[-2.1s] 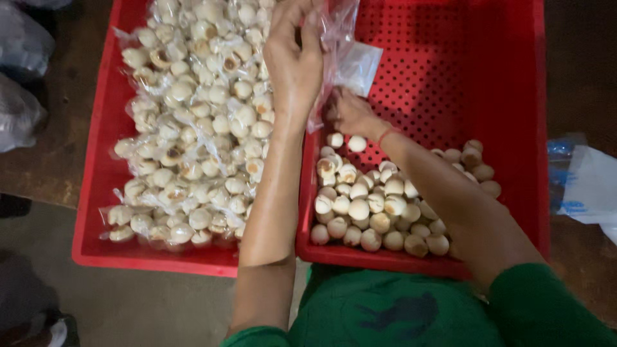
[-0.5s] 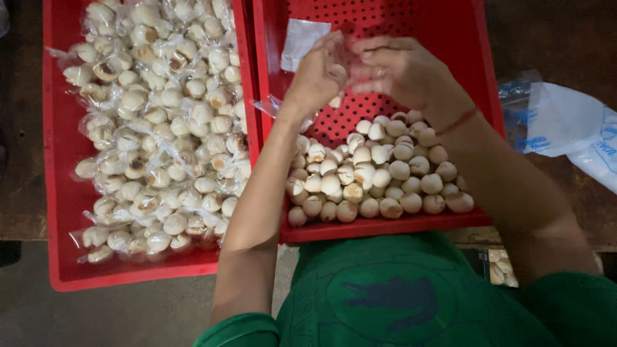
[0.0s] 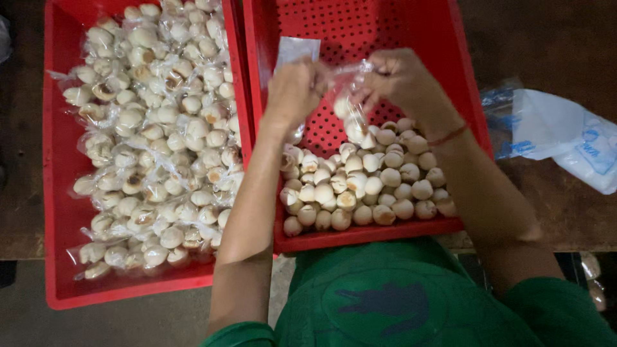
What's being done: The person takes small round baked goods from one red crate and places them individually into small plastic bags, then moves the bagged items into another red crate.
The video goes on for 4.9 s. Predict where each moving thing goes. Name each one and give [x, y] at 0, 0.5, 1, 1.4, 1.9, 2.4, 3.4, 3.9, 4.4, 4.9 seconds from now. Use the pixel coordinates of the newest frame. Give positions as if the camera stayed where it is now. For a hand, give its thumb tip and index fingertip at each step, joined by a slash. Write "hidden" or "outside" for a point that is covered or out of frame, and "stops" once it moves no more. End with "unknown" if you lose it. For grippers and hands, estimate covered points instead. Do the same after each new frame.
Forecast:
small clear plastic bag: [350, 96] [349, 65] [374, 107] [381, 103] [365, 87] [261, 47] hidden hidden hidden hidden
small clear plastic bag: hidden hidden hidden hidden hidden hidden [365, 64] [290, 103] [298, 69] [347, 83]
handful of small round buns: hidden hidden hidden hidden hidden hidden hidden hidden [312, 127] [359, 80]
left hand: [332, 77]/[332, 62] [332, 59]/[335, 63] [381, 95]/[380, 84] [381, 71]/[379, 59] [370, 57]/[372, 53] [238, 22]/[225, 30] [353, 54]/[352, 57] [287, 57]/[283, 62] [283, 66]/[276, 63] [350, 92]/[344, 51]
right hand: [361, 74]/[358, 82] [370, 63]/[367, 69] [383, 75]/[372, 73] [393, 59]/[387, 61] [373, 62]/[377, 57] [371, 67]/[372, 58] [383, 46]/[397, 36] [296, 154]/[288, 122] [306, 138]/[300, 125] [356, 84]/[344, 63]

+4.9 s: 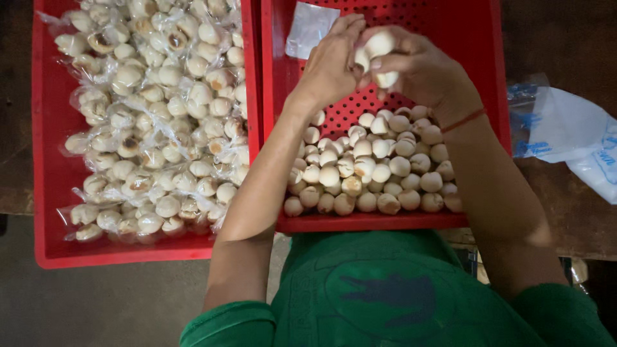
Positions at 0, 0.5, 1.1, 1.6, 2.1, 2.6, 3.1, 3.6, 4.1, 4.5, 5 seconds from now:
small clear plastic bag: [362, 60] [335, 87] [336, 85] [350, 62] [417, 12] [370, 55] [372, 100] [377, 78] [375, 79] [376, 72] [345, 48]
handful of small round buns: [379, 58] [344, 79] [337, 77] [347, 77] [417, 12] [370, 59] [374, 108] [375, 88] [375, 86] [376, 79] [346, 53]
left hand: [365, 71]/[364, 23] [335, 54]/[352, 24] [340, 71]/[342, 60] [343, 51]/[354, 25] [366, 26]/[372, 16] [349, 21]/[337, 36] [360, 75]/[372, 76] [377, 49]/[383, 32] [380, 39]/[378, 43] [378, 31]/[376, 38] [308, 29]/[320, 22]
right hand: [376, 62]/[364, 36] [362, 70]/[352, 57] [347, 59]/[353, 46] [367, 68]/[375, 63] [449, 17]/[444, 22] [398, 23]/[395, 24] [375, 72]/[365, 69] [397, 36]/[386, 33] [390, 45]/[391, 26] [389, 52]/[386, 45] [418, 43]/[407, 57]

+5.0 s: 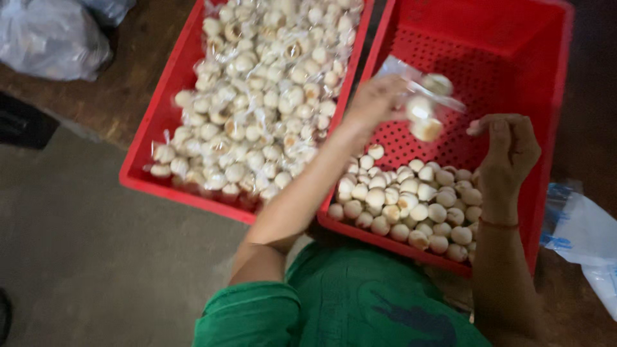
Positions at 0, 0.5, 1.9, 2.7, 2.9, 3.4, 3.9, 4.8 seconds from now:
small clear plastic bag: hidden hidden [442, 118] [422, 139] [417, 139] [410, 125] [396, 129] [406, 153]
handful of small round buns: hidden hidden hidden hidden hidden hidden [393, 185] [424, 146]
left hand: [401, 82]/[412, 80] [369, 85]/[369, 69] [431, 141]/[441, 133] [412, 139]/[412, 137] [414, 139]/[416, 136] [398, 123]/[410, 116] [387, 133]/[397, 115] [409, 158]/[417, 128]
right hand: [498, 121]/[484, 129] [463, 131]/[457, 140] [445, 136]/[460, 121] [434, 141]/[452, 135] [426, 146]/[436, 143] [385, 185]/[386, 172] [389, 197]/[386, 182] [431, 150]/[431, 133]

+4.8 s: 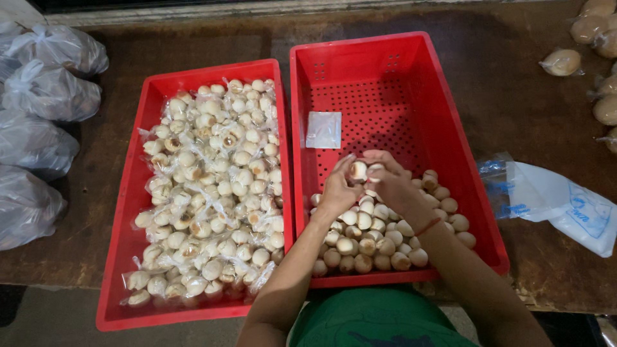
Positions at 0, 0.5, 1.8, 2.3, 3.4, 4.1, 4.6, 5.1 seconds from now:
small clear plastic bag: hidden hidden hidden hidden hidden [322, 112] [341, 141] [369, 163]
handful of small round buns: [365, 172] hidden [367, 182] [344, 190] hidden hidden hidden hidden
left hand: [358, 185]/[355, 157] [368, 169]/[360, 141] [354, 170]/[356, 158] [345, 175]/[348, 170] [327, 127]/[327, 119] [321, 101]/[312, 88] [340, 140]/[339, 117] [342, 154]/[349, 151]
right hand: [372, 172]/[366, 158] [374, 168]/[362, 158] [362, 156]/[359, 156] [344, 177]/[344, 172] [367, 158]/[364, 155] [353, 174]/[351, 169] [366, 128]/[376, 117] [322, 170]/[331, 173]

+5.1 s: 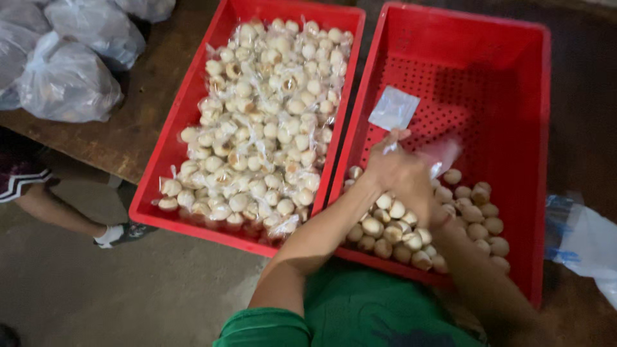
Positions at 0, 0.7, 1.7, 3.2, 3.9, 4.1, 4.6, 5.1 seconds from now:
small clear plastic bag: [436, 157] [428, 161] [436, 143] [415, 143] [416, 126] [417, 120] [421, 141] [428, 162]
handful of small round buns: hidden hidden hidden hidden hidden [417, 180] [453, 162] [435, 165]
spare clear plastic bags: hidden hidden [401, 177] [377, 167] stops
left hand: [408, 139]/[415, 138] [434, 150]/[435, 136] [424, 145]/[425, 143] [403, 142]/[410, 137] [409, 133]/[413, 113] [407, 130]/[415, 107] [420, 158]/[428, 135] [429, 169]/[432, 136]
right hand: [386, 149]/[393, 154] [450, 133]/[442, 150] [454, 147]/[452, 158] [416, 194]/[420, 173] [415, 182]/[420, 182] [415, 189]/[417, 184] [442, 168]/[450, 157] [433, 164]/[436, 145]

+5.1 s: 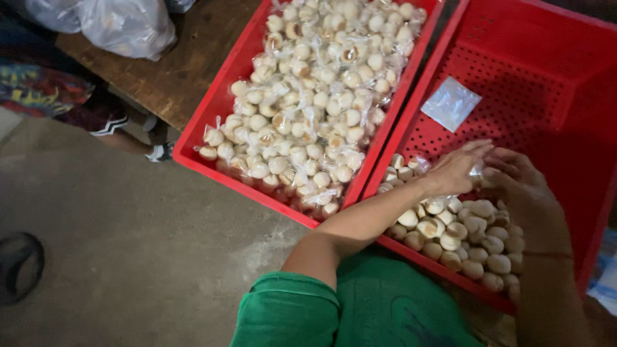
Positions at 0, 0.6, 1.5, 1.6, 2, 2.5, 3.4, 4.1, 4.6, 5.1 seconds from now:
small clear plastic bag: [478, 172] [493, 136] [447, 136] [443, 148] [439, 155] [459, 161] [485, 148] [485, 175] [477, 171] [476, 171]
handful of small round buns: [490, 176] [472, 162] [446, 140] [442, 150] [439, 159] [460, 169] [487, 151] hidden hidden hidden
spare clear plastic bags: [416, 168] [439, 177] [419, 142] [413, 148] [411, 163] [394, 136] [435, 216] [450, 227] [447, 222] [444, 210]
left hand: [478, 179]/[490, 145] [500, 155]/[510, 108] [455, 109]/[436, 117] [452, 115]/[438, 129] [450, 139]/[449, 149] [458, 155]/[461, 146] [473, 146]/[484, 146] [500, 166]/[499, 159] [490, 167]/[490, 162] [484, 163]/[489, 165]
right hand: [489, 175]/[495, 155] [490, 165]/[493, 158] [485, 135]/[486, 139] [478, 140]/[478, 141] [463, 146]/[459, 144] [471, 140]/[462, 130] [490, 151]/[499, 141] [513, 170]/[510, 167] [505, 171]/[502, 171] [491, 165]/[490, 162]

